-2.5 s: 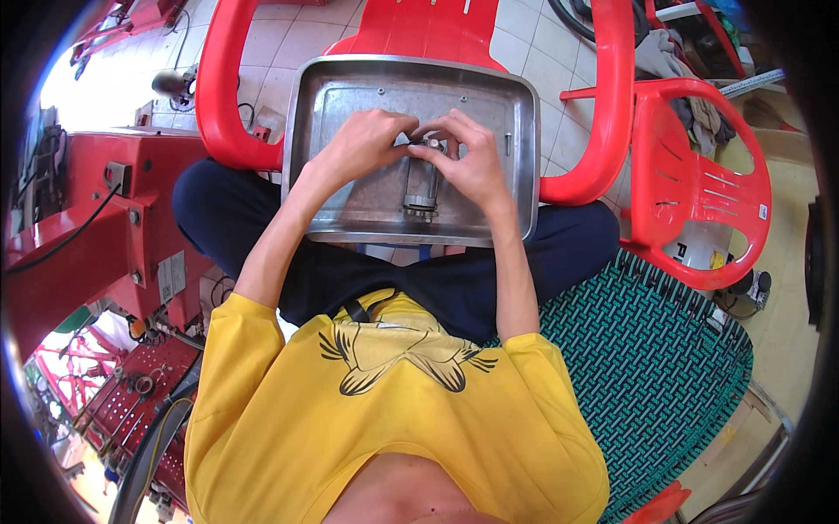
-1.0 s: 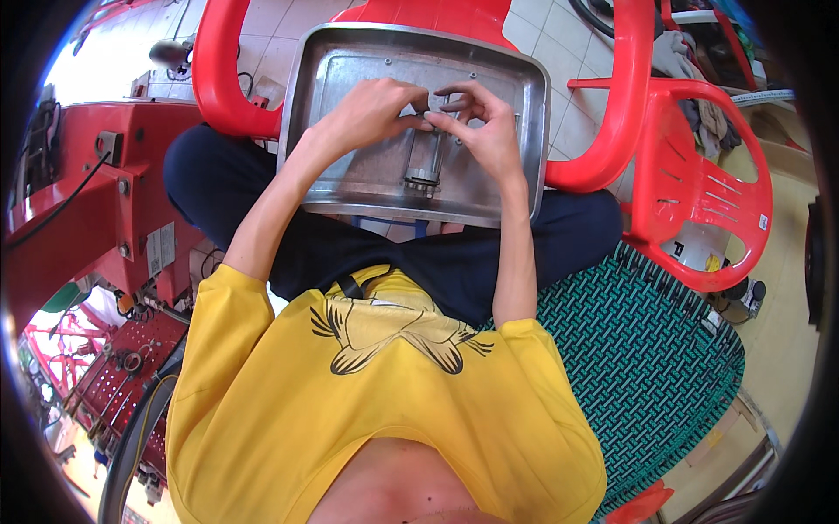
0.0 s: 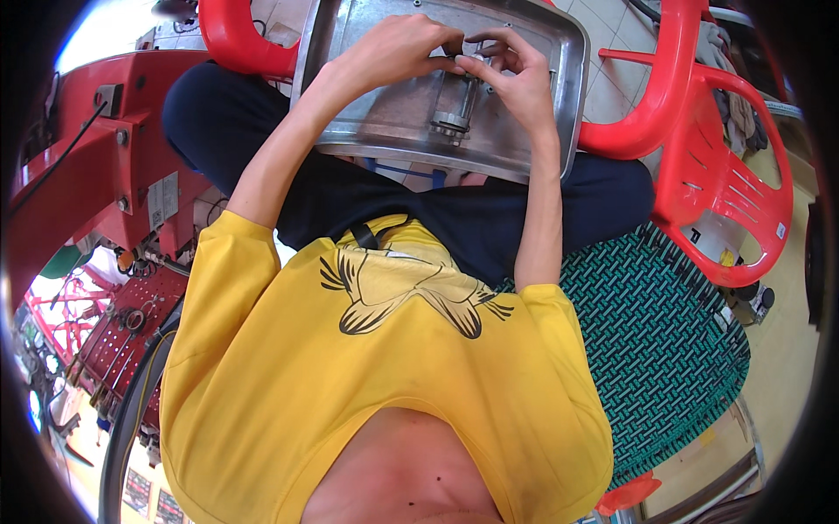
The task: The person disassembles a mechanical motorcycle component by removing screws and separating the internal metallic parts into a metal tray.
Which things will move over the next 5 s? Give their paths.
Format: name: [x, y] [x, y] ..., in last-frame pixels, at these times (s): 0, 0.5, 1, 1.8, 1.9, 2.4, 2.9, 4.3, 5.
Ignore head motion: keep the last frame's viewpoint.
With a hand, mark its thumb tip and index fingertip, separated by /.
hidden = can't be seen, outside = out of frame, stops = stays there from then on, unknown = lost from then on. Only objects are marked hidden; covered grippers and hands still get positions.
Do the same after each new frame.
left hand: [454, 67]/[452, 47] [450, 63]/[451, 46] [443, 60]/[451, 45] [467, 80]/[443, 47] [466, 76]/[442, 46] [465, 66]/[447, 48] [460, 64]/[445, 47] [432, 51]/[445, 43] [438, 62]/[444, 45]
right hand: [462, 60]/[469, 39] [452, 65]/[465, 37] [449, 69]/[464, 38] [501, 28]/[488, 27] [494, 31]/[483, 28] [494, 31]/[483, 28] [481, 36]/[476, 31] [461, 63]/[467, 36] [456, 60]/[461, 37]

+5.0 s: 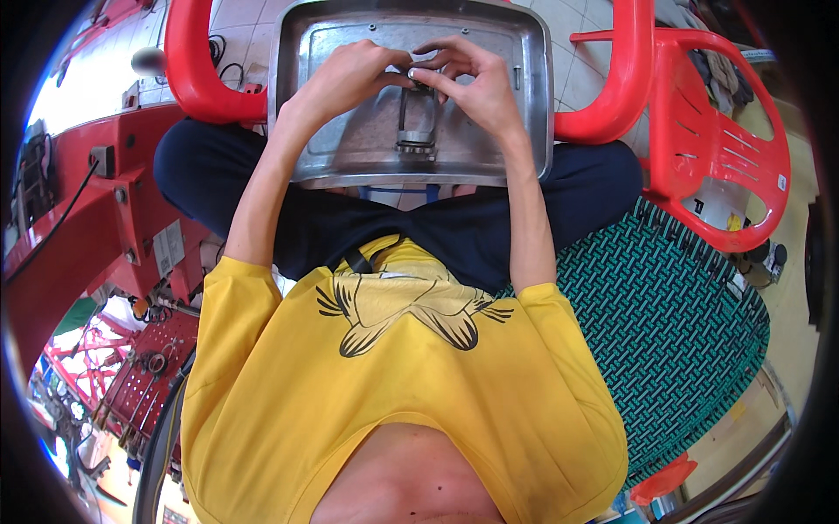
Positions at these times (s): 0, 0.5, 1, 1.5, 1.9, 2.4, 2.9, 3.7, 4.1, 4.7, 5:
right hand: [416, 77]/[418, 53] [413, 81]/[418, 53] [413, 84]/[415, 55] [414, 83]/[420, 52] [418, 83]/[424, 50] [414, 89]/[418, 64] [418, 92]/[430, 69] stops

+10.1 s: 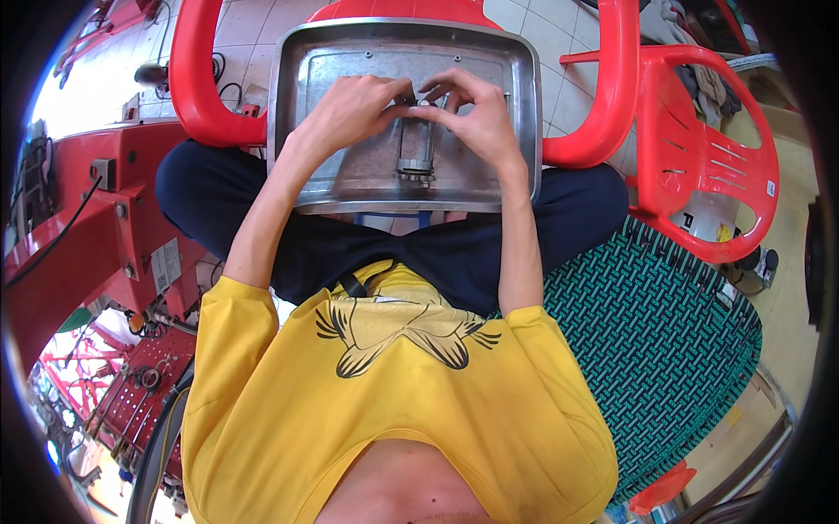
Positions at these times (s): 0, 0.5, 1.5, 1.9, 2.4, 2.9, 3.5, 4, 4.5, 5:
left hand: [402, 110]/[404, 93] [397, 111]/[403, 87] [417, 114]/[400, 97] [419, 107]/[408, 83] [424, 111]/[422, 87] [422, 108]/[421, 86] [423, 117]/[420, 94] [418, 110]/[421, 92] [410, 101]/[411, 88] [402, 101]/[402, 82]
right hand: [419, 111]/[425, 85] [412, 112]/[418, 86] [427, 96]/[429, 91] [424, 95]/[423, 91] [429, 96]/[426, 90] [429, 96]/[427, 90] [430, 97]/[427, 91] [429, 96]/[428, 87] [426, 93]/[424, 89] [413, 101]/[420, 87]

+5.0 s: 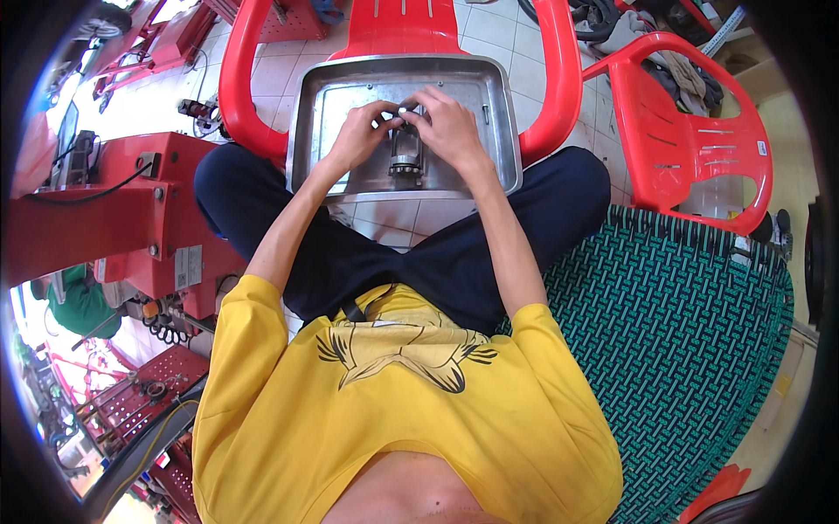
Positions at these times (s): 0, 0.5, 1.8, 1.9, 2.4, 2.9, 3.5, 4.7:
left hand: [398, 122]/[398, 108] [399, 122]/[396, 112] [399, 128]/[399, 108] [400, 130]/[399, 107] [399, 136]/[394, 103] [406, 142]/[395, 107] stops

